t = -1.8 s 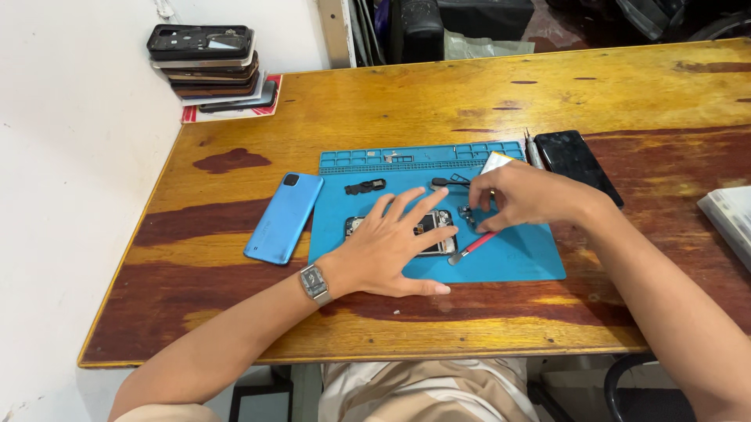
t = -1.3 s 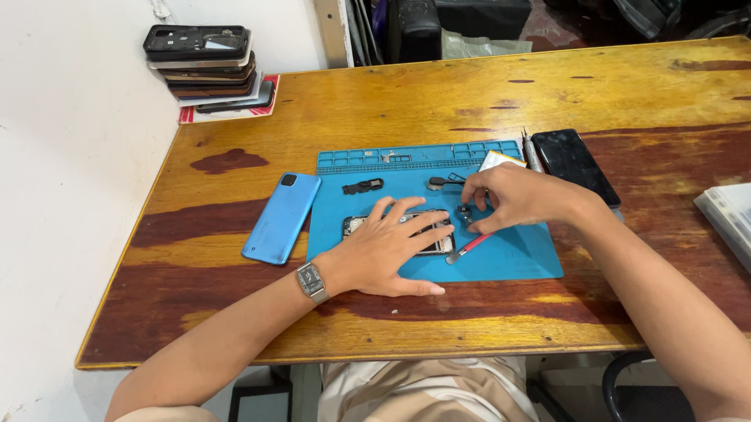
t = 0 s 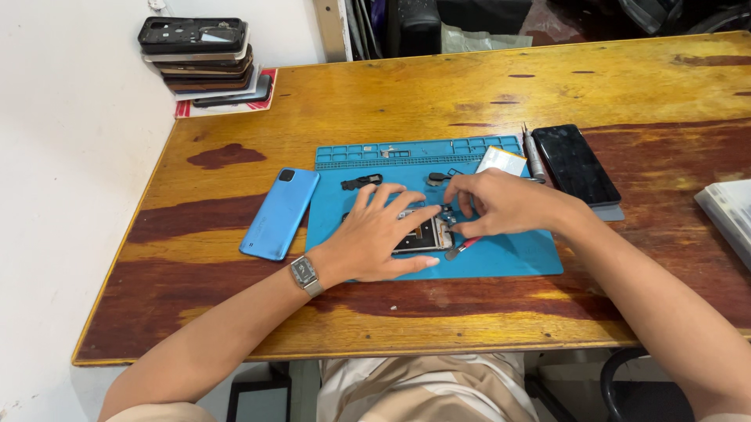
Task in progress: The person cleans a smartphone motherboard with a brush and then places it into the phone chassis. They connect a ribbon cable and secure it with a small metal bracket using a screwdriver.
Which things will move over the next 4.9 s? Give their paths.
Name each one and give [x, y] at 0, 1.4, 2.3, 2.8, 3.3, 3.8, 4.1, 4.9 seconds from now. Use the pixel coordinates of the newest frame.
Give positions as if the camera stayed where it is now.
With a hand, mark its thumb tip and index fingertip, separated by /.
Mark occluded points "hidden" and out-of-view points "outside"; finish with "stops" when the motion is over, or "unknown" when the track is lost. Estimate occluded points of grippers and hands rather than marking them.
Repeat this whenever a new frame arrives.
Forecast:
right hand: [457, 233]/[452, 205] [453, 235]/[448, 210] [455, 237]/[448, 209] [452, 233]/[448, 209] [448, 230]/[447, 207] [463, 237]/[451, 223] [463, 228]/[453, 217] [463, 226]/[448, 216]

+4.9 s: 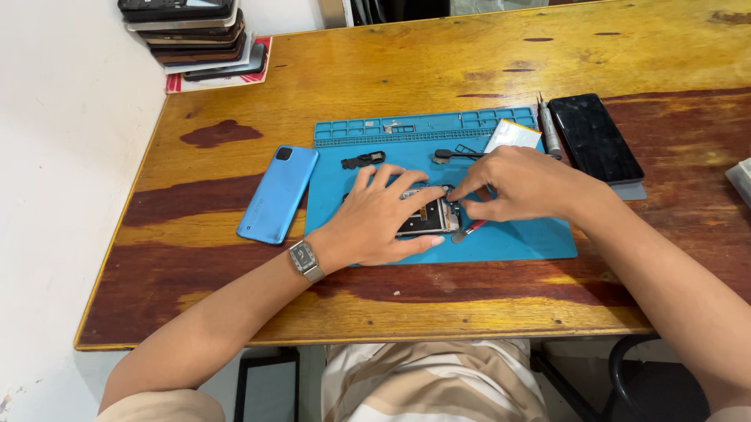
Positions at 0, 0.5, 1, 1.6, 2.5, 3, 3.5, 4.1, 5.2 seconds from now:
right hand: [471, 210]/[455, 199] [475, 204]/[462, 193] [473, 196]/[463, 183] [473, 194]/[462, 182] [467, 204]/[455, 195] [474, 204]/[462, 196] stops

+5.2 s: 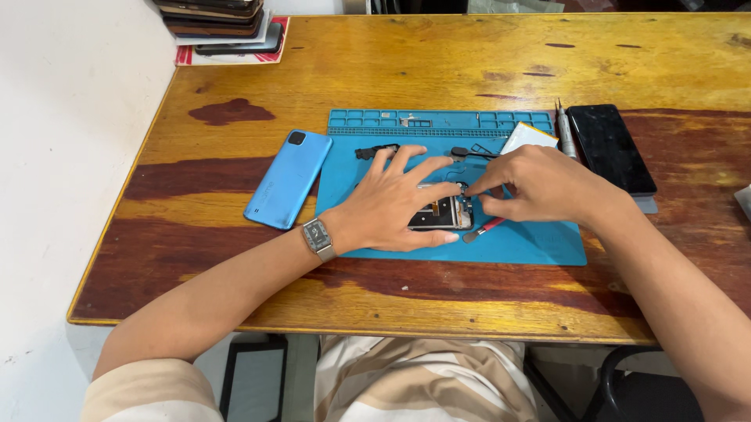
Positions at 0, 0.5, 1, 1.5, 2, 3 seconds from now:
right hand: [484, 203]/[475, 193] [485, 202]/[474, 192] [485, 203]/[476, 192] [486, 200]/[476, 188] [494, 202]/[483, 186] [487, 195]/[472, 173]

